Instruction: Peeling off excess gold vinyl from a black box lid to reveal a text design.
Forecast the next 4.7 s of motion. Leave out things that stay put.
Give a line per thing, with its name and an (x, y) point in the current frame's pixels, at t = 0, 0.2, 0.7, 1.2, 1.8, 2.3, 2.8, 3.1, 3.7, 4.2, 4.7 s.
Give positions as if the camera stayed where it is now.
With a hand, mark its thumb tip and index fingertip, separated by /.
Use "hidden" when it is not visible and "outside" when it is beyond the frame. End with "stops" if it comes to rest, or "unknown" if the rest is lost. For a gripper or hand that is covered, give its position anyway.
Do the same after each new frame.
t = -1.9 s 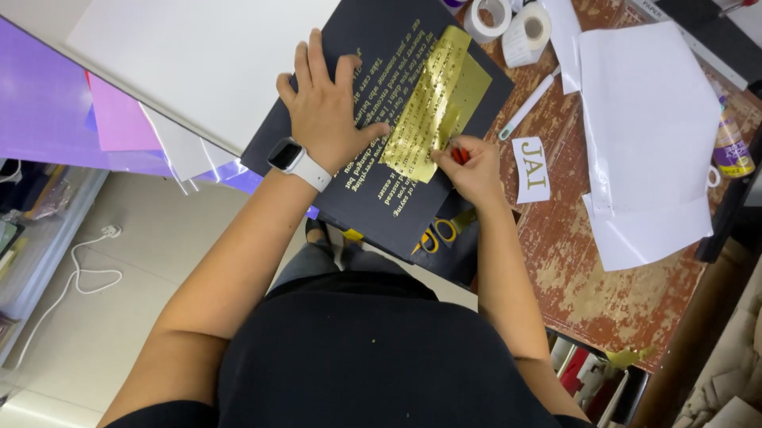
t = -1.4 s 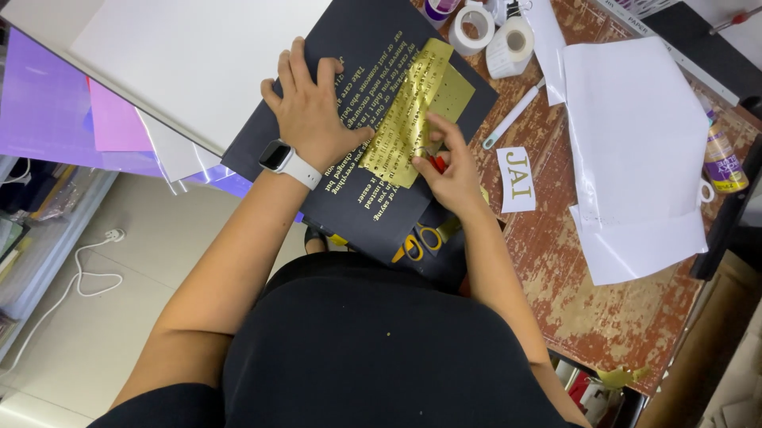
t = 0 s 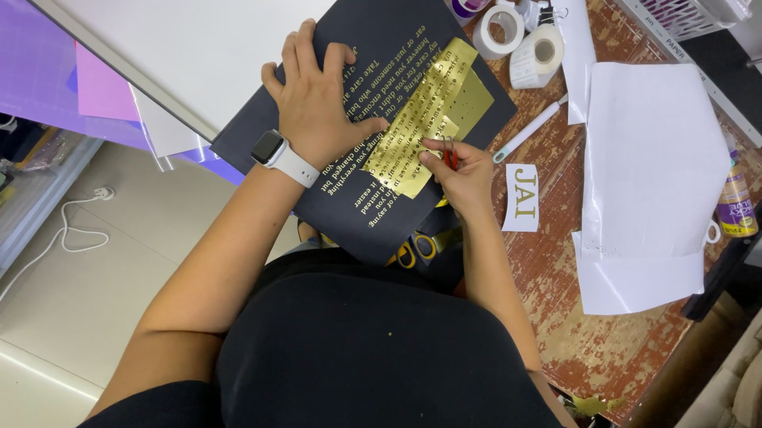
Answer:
right hand: (422, 154)/(426, 143) (421, 154)/(426, 143) (418, 153)/(422, 142) (422, 155)/(434, 170) (423, 154)/(427, 154) (424, 154)/(427, 146) (425, 156)/(443, 173) (425, 154)/(428, 161) (420, 162)/(425, 146) stops

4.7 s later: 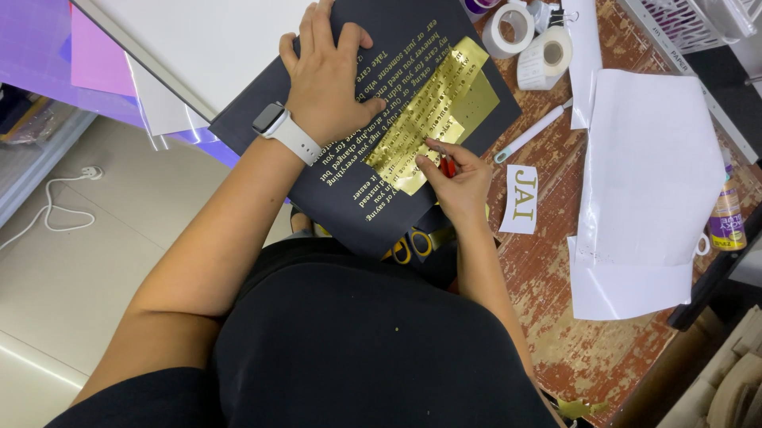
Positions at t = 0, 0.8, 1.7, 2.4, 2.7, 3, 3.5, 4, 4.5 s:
red-handled tweezers: (449, 165) (446, 164) (450, 166) (470, 176) (471, 138) stops
left hand: (383, 104)/(364, 50) (383, 126)/(365, 50) (393, 110)/(365, 52) (414, 140)/(386, 79) (405, 129)/(390, 84) (399, 106)/(385, 63) (394, 108)/(384, 60) (390, 110)/(385, 59) (401, 98)/(385, 59)
right hand: (420, 157)/(428, 142) (414, 156)/(423, 139) (420, 157)/(432, 139) (466, 124)/(458, 118) (446, 120)/(458, 146) (443, 120)/(456, 144) (446, 122)/(462, 149) stops

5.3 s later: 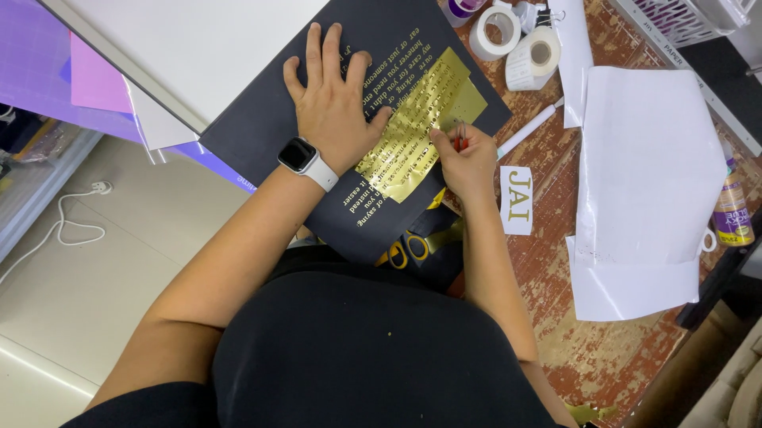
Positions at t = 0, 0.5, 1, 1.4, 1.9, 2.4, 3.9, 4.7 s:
left hand: (384, 111)/(367, 66) (385, 109)/(366, 66) (386, 110)/(366, 65) (386, 109)/(366, 66) (386, 108)/(367, 66) (413, 86)/(422, 44) (417, 73)/(411, 45) (415, 73)/(411, 44)
right hand: (434, 129)/(450, 153) (435, 132)/(451, 154) (437, 134)/(452, 155) (436, 134)/(453, 157) (435, 132)/(449, 155) (434, 135)/(464, 94) (442, 120)/(442, 123) (441, 122)/(441, 126)

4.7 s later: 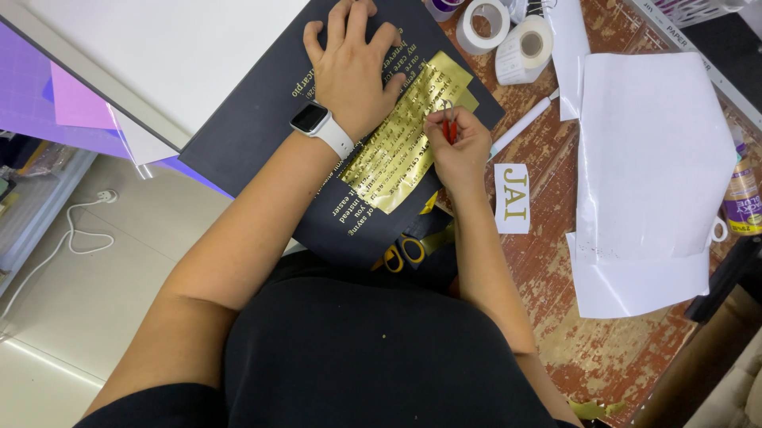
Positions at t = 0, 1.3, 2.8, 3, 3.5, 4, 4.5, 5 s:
left hand: (399, 73)/(392, 45) (394, 49)/(380, 25) (406, 82)/(419, 79) (406, 81)/(405, 85) (408, 49)/(407, 48) (416, 59)/(400, 30) stops
right hand: (430, 123)/(429, 127) (430, 126)/(429, 127) (425, 121)/(430, 125) (424, 120)/(430, 125) (424, 119)/(429, 122) (424, 119)/(430, 121) (425, 121)/(431, 127) (429, 124)/(446, 141)

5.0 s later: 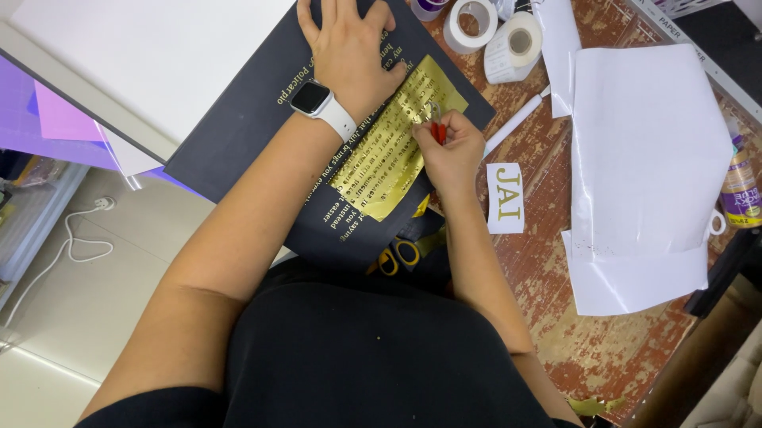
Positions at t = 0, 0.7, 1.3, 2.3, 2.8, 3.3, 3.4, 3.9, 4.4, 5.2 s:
black box lid with gold lettering: (331, 133) (327, 135) (314, 136) (308, 145) (315, 141) stops
left hand: (399, 60)/(383, 31) (398, 60)/(383, 33) (302, 109)/(287, 77) (287, 133)/(272, 104) (348, 143)/(309, 95) stops
right hand: (418, 127)/(436, 144) (415, 125)/(423, 131) (415, 129)/(418, 122) (417, 131)/(422, 124) stops

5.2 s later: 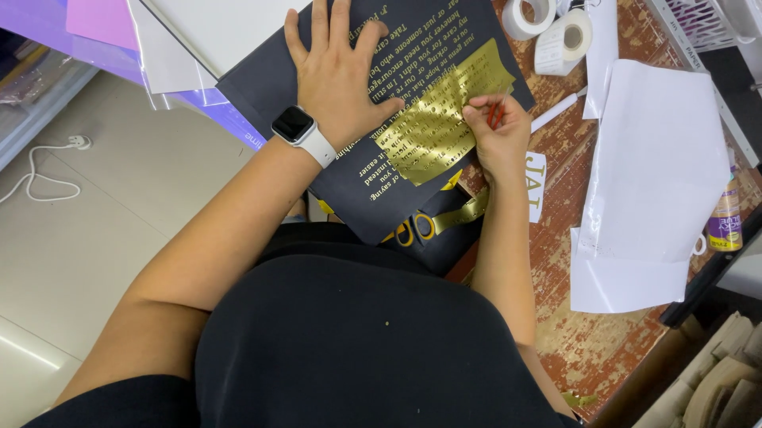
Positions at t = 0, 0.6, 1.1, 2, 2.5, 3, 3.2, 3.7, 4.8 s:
red-handled tweezers: (495, 115) (486, 141) (483, 155) stops
left hand: (402, 102)/(380, 38) (401, 123)/(379, 39) (402, 120)/(379, 40) (386, 133)/(380, 38) (385, 132)/(381, 38) (385, 130)/(381, 39) (385, 130)/(381, 38) (395, 125)/(382, 39) (388, 121)/(381, 37)
right hand: (465, 108)/(472, 104) (510, 98)/(476, 90) (443, 148)/(475, 117) (443, 151)/(467, 126) stops

